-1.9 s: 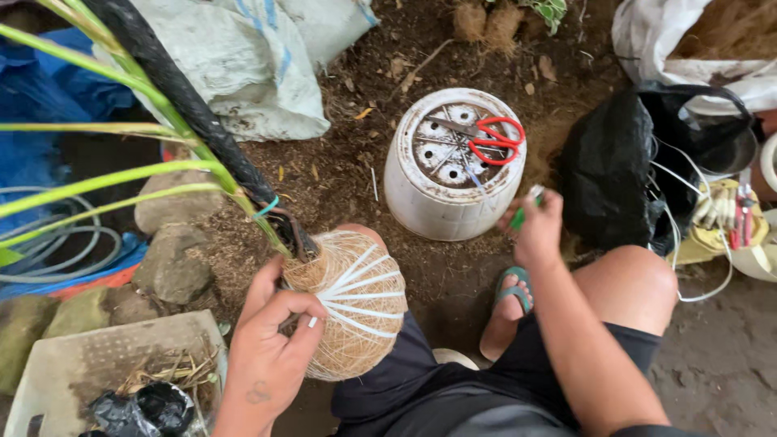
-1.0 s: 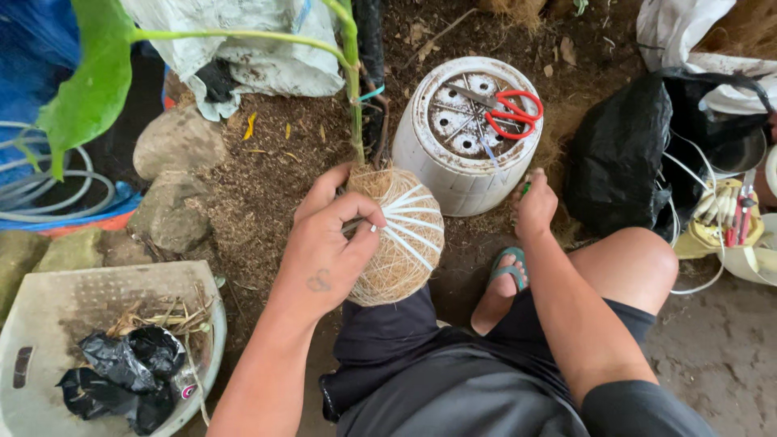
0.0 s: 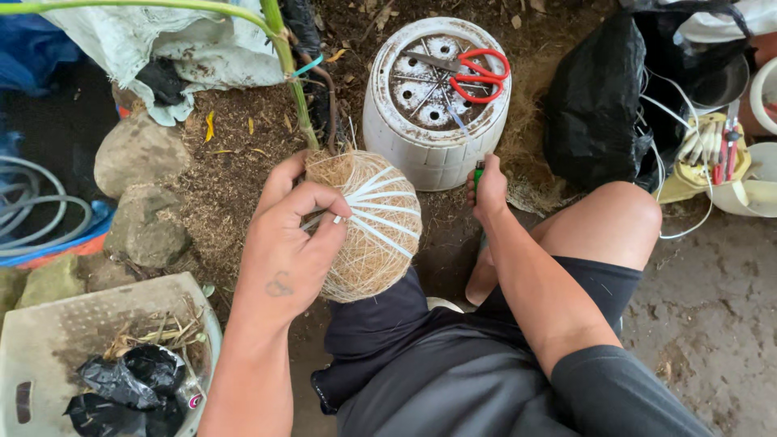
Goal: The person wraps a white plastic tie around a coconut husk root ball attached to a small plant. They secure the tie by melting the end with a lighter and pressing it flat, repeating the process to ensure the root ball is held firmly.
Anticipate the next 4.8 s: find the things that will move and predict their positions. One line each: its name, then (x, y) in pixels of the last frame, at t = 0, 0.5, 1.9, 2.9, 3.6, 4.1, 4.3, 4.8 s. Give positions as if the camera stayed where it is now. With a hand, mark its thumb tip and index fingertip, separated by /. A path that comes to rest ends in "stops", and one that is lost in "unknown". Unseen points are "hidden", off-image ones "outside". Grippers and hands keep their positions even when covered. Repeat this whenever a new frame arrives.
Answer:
left hand: (340, 219)/(344, 209) (362, 203)/(367, 192) (351, 211)/(357, 199) (347, 214)/(355, 203) (346, 215)/(354, 205) stops

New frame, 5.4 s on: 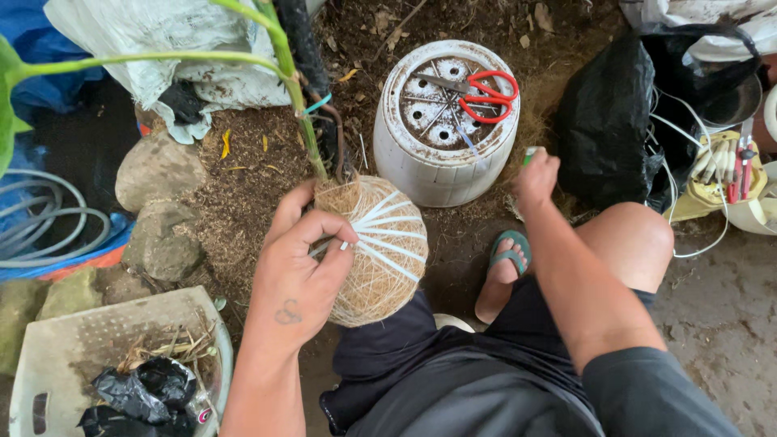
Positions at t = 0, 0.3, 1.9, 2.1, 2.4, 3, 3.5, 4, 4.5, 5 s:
plant with coconut husk root ball and white ties: (373, 250) (369, 258) (403, 208) (381, 233) (370, 235) (359, 234) stops
green lighter: (528, 159) (503, 112) (487, 109) stops
translucent glue stick: (465, 138) (465, 138) (522, 89) (494, 144) (440, 175) (412, 192) (408, 197) (412, 199) (416, 227) (409, 212)
left hand: (347, 246)/(348, 237) (343, 256)/(344, 247) (388, 185)/(387, 171) (346, 233)/(345, 224) (346, 231)/(346, 224) (340, 230)/(342, 224) stops
right hand: (539, 149)/(529, 156) (504, 119)/(513, 108) (499, 110)/(489, 115) (509, 149)/(488, 143) (425, 187)/(418, 171) (383, 209)/(380, 197) (379, 211)/(379, 200) (380, 212)/(376, 200) (384, 223)/(374, 210) (376, 220)/(376, 207)

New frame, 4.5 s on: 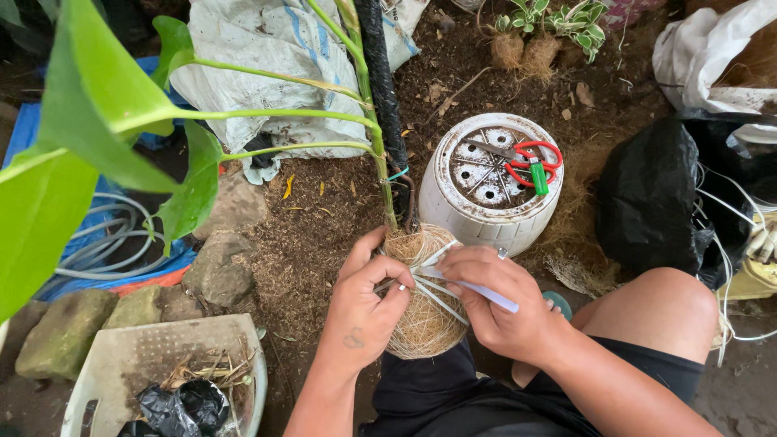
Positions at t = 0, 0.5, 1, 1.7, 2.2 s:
translucent glue stick: (478, 290) (472, 275) (461, 274) (473, 290) (518, 185)
left hand: (405, 289)/(407, 281) (406, 286)/(408, 280) (404, 287)/(405, 281) (400, 287)/(402, 282) (394, 291)/(392, 287)
right hand: (451, 284)/(447, 274) (445, 282)/(448, 271) (440, 279)/(444, 265) (446, 273)/(449, 263) (515, 206)/(517, 192)

